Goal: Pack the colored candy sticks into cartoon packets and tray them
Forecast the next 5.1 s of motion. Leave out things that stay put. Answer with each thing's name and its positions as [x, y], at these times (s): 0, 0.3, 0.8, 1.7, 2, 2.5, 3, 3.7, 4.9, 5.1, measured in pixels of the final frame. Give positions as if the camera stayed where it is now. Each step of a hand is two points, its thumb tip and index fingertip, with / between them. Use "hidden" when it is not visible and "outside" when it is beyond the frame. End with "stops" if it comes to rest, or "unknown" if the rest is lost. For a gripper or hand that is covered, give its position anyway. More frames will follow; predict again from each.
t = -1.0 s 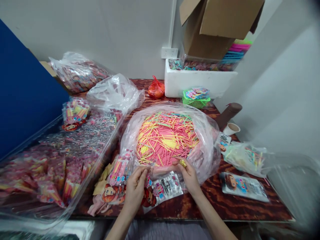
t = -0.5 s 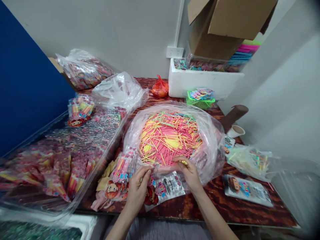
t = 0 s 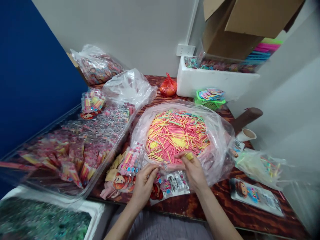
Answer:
cartoon candy packet: [155, 184] [158, 184] [156, 185] [157, 184] [155, 183] [153, 184] [131, 165] [130, 164] [124, 170] [124, 170]
bunch of yellow candy sticks: [189, 157] [174, 148] [178, 151] [168, 156] [161, 163] [154, 171] [129, 159] stops
bunch of yellow candy sticks: hidden hidden hidden hidden hidden hidden [175, 140] [180, 139] [191, 166] [192, 166]
left hand: [158, 169]/[161, 170] [160, 170]/[164, 171] [159, 169]/[164, 170] [156, 169]/[161, 169] [154, 169]/[158, 169] [153, 172]/[156, 168] [129, 160]/[126, 151] [132, 162]/[125, 150] [182, 176]/[184, 163] [169, 181]/[171, 169]
right hand: [183, 155]/[181, 154] [175, 144]/[174, 143] [178, 145]/[175, 145] [164, 156]/[160, 155] [165, 160]/[163, 151] [153, 169]/[149, 171] [177, 142]/[178, 142] [180, 138]/[181, 141] [188, 166]/[185, 166] [188, 166]/[185, 167]

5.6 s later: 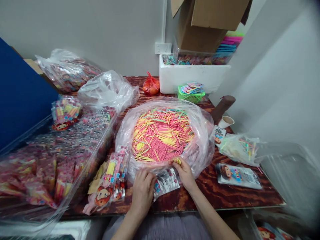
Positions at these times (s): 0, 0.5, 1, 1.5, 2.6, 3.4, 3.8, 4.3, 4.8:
cartoon candy packet: [162, 183] [156, 181] [146, 183] [143, 183] [132, 186] [140, 184] [139, 182] [141, 180] [145, 181]
bunch of yellow candy sticks: [177, 161] [177, 161] [176, 163] [176, 162] [175, 163] [178, 156] [170, 143] [164, 137] [162, 143]
left hand: [154, 177]/[156, 180] [148, 174]/[151, 162] [142, 169]/[141, 177] [140, 174]/[141, 178] [132, 175]/[133, 177] [136, 170]/[137, 172] [133, 166]/[134, 168] [132, 164]/[134, 163] [139, 163]/[143, 164]
right hand: [173, 161]/[171, 163] [172, 163]/[171, 164] [172, 164]/[170, 164] [171, 163]/[169, 164] [171, 163]/[169, 163] [174, 157]/[173, 157] [171, 146]/[171, 149] [163, 143]/[160, 144] [157, 144]/[158, 142]

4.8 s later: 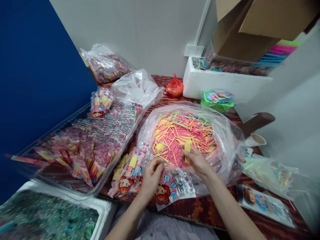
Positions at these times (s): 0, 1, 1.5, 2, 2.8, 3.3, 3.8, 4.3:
cartoon candy packet: [161, 180] [163, 184] [165, 183] [163, 184] [139, 168] [140, 163] [140, 161] [134, 170]
bunch of yellow candy sticks: [187, 149] [181, 149] [176, 161] [166, 170] hidden hidden hidden [137, 160]
bunch of yellow candy sticks: hidden hidden hidden hidden hidden [184, 141] [188, 139] [192, 139]
left hand: [164, 164]/[166, 165] [168, 165]/[171, 170] [169, 166]/[172, 165] [166, 166]/[169, 165] [140, 162]/[141, 161] [137, 156]/[131, 145] [145, 159]/[142, 149] [187, 140]/[187, 134]
right hand: [184, 150]/[183, 147] [183, 142]/[181, 143] [174, 158]/[169, 158] [172, 166]/[167, 164] [172, 161]/[168, 157] [186, 145]/[184, 144] [191, 141]/[189, 142] [196, 145]/[198, 148]

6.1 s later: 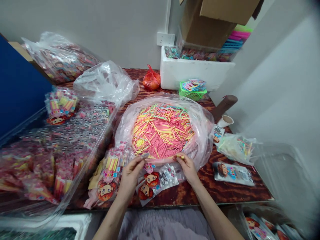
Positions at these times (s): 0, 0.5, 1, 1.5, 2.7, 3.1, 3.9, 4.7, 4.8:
cartoon candy packet: [150, 173] [143, 174] [136, 171] [139, 172] [143, 183] [145, 182] [146, 181] [143, 183] [140, 185]
bunch of yellow candy sticks: [180, 157] [180, 157] [181, 157] [181, 157] [158, 151] [162, 141] [159, 150] [147, 159] [142, 167]
left hand: [144, 162]/[144, 160] [146, 158]/[145, 162] [140, 159]/[140, 157] [141, 159]/[142, 156] [142, 163]/[145, 170] [146, 165]/[151, 166] [145, 165]/[151, 164] [141, 165]/[145, 164] [140, 165]/[145, 164]
right hand: [177, 157]/[174, 157] [176, 157]/[174, 157] [176, 157]/[174, 156] [176, 157]/[174, 156] [155, 148]/[154, 149] [162, 138]/[160, 138] [155, 145]/[155, 148] [151, 154]/[149, 146] [148, 158]/[144, 153]

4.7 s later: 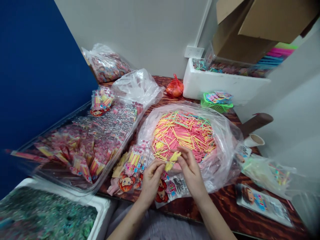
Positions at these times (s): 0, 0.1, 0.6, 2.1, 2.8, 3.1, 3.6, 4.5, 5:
cartoon candy packet: [162, 183] [162, 184] [160, 183] [138, 163] [132, 168] [135, 169] stops
cartoon candy packet: [174, 188] [174, 188] [174, 188] [174, 188] [174, 188] [174, 188] [174, 188] [175, 185] [164, 182]
bunch of yellow candy sticks: [173, 161] [168, 166] [163, 172] [137, 158] [134, 160] [136, 161] stops
bunch of pink candy sticks: hidden hidden hidden hidden [196, 150] [198, 169] [198, 171] stops
left hand: [164, 165]/[168, 165] [164, 165]/[167, 166] [160, 167]/[162, 167] [143, 163]/[142, 152] [155, 168]/[158, 158] [197, 183]/[199, 164] [181, 182]/[181, 171] [172, 173]/[175, 174] [166, 167]/[168, 167]
right hand: [178, 157]/[175, 149] [175, 159]/[171, 155] [167, 164]/[164, 164] [176, 146]/[175, 147] [192, 152]/[190, 153] [194, 170]/[190, 170] stops

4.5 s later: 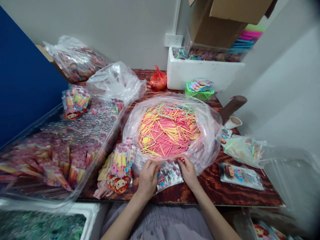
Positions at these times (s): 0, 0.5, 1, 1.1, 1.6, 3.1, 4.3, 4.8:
cartoon candy packet: [162, 177] [150, 176] [149, 177] [148, 181] [141, 179] [146, 179] [141, 168] [143, 173]
bunch of pink candy sticks: [182, 159] [182, 160] [181, 160] [181, 160] [181, 160] [153, 160] [141, 169] [142, 174]
left hand: [158, 166]/[162, 167] [151, 161]/[154, 161] [151, 161]/[150, 166] [151, 163]/[149, 166] [145, 162]/[147, 163] [150, 164]/[154, 161] [141, 171]/[145, 169] [142, 176]/[147, 172]
right hand: [179, 159]/[176, 161] [178, 159]/[176, 161] [178, 159]/[176, 161] [178, 159]/[176, 161] [178, 159]/[175, 161] [157, 155]/[155, 148] [162, 143]/[161, 136] [153, 176]/[146, 171]

